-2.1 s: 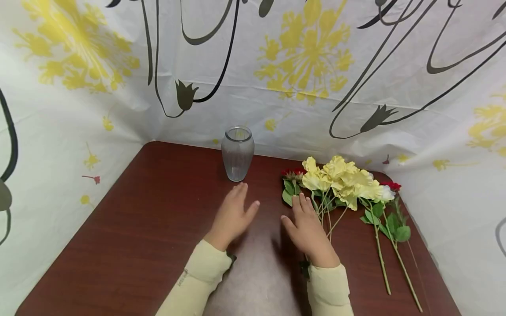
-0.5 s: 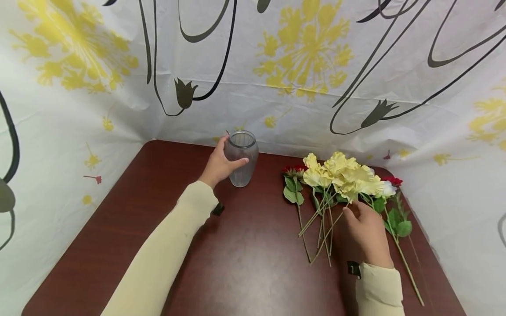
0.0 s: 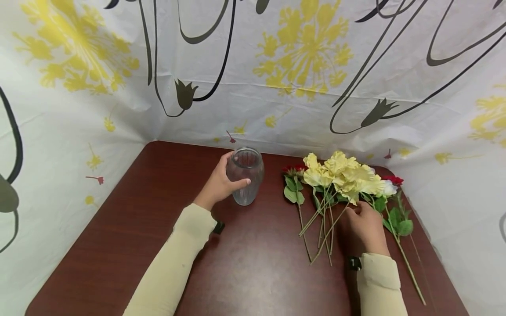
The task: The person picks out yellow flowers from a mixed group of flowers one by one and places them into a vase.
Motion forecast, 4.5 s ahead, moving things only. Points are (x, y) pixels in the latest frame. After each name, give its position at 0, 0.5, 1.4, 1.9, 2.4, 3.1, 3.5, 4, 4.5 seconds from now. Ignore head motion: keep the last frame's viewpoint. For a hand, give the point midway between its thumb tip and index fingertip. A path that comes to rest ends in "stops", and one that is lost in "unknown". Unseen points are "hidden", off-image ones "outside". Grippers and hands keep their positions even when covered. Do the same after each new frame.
yellow flower: (354, 184) (355, 183) (372, 161) (367, 145) (355, 147) (374, 145) (397, 139) (406, 141) (398, 139)
right hand: (357, 204) (350, 204) (353, 191) (341, 173) (330, 172) (342, 167) (357, 158) (362, 154) (359, 151)

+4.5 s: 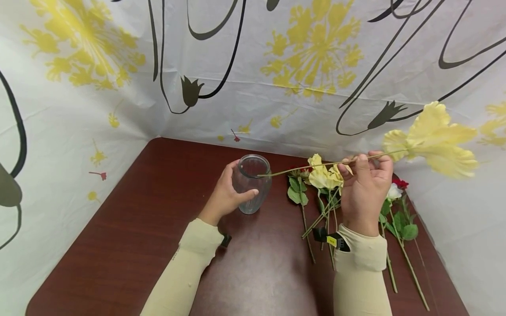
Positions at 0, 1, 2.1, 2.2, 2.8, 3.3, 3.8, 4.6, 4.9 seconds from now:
yellow flower: (421, 145) (347, 126) (306, 154) (311, 138) stops
yellow flower: (350, 172) (350, 172) (350, 172) (350, 172) (350, 172) (351, 172) (350, 174) (368, 170) (358, 168)
right hand: (370, 154) (306, 150) (295, 177) (301, 180) (341, 185) (345, 187) (340, 191) (344, 181) (335, 182)

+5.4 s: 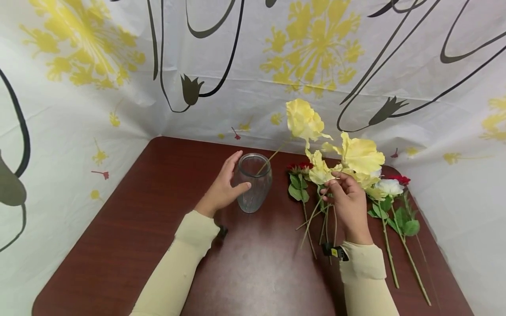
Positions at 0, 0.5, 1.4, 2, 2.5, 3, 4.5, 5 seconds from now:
yellow flower: (357, 158) (367, 151) (393, 144) (398, 148) (400, 148) (357, 138) (288, 150) (288, 150)
left hand: (251, 168) (257, 172) (256, 174) (255, 174) (255, 175) (255, 175) (257, 178) (257, 178)
right hand: (335, 176) (338, 168) (349, 151) (352, 145) (352, 143) (317, 146) (291, 182) (324, 187)

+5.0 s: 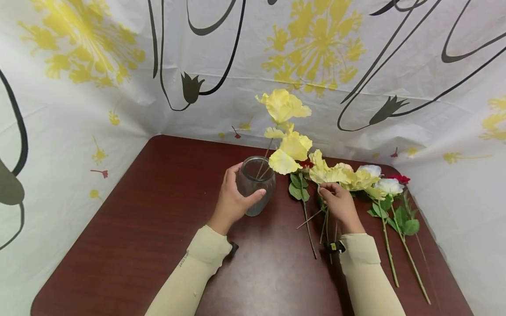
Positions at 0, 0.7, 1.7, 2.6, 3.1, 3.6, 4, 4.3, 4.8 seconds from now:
yellow flower with leaf: (338, 175) (336, 177) (336, 170) (341, 149) (351, 145) (371, 137) (382, 128) (401, 124) (408, 123)
right hand: (325, 187) (332, 192) (331, 189) (331, 170) (336, 165) (346, 157) (353, 151) (363, 143) (368, 137)

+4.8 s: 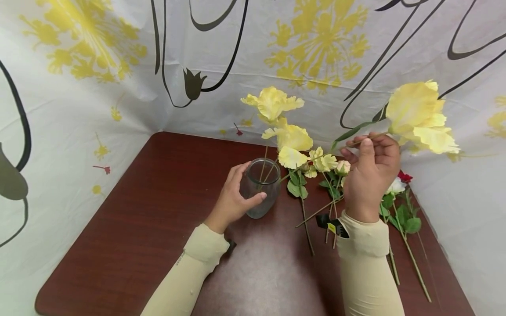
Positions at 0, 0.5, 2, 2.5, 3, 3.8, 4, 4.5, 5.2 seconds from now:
yellow flower with leaf: (412, 122) (418, 117) (299, 135) (295, 144) (302, 150) stops
yellow flower: (362, 182) (362, 182) (362, 182) (362, 182) (362, 182) (362, 182) (362, 182) (360, 181) (350, 164)
right hand: (371, 136) (376, 130) (285, 158) (290, 166) (323, 180) (345, 200) (340, 202) (338, 200) (343, 199)

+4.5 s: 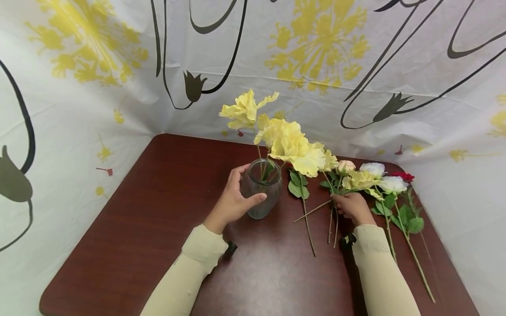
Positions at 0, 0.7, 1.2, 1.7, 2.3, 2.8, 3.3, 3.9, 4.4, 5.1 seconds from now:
yellow flower: (359, 181) (350, 164) (353, 150) (366, 140) (382, 138) (401, 136) (437, 139) (389, 134) (347, 129) (313, 133)
right hand: (339, 201) (344, 199) (345, 186) (345, 179) (348, 171) (347, 166) (364, 156) (333, 151) (304, 154) (284, 162)

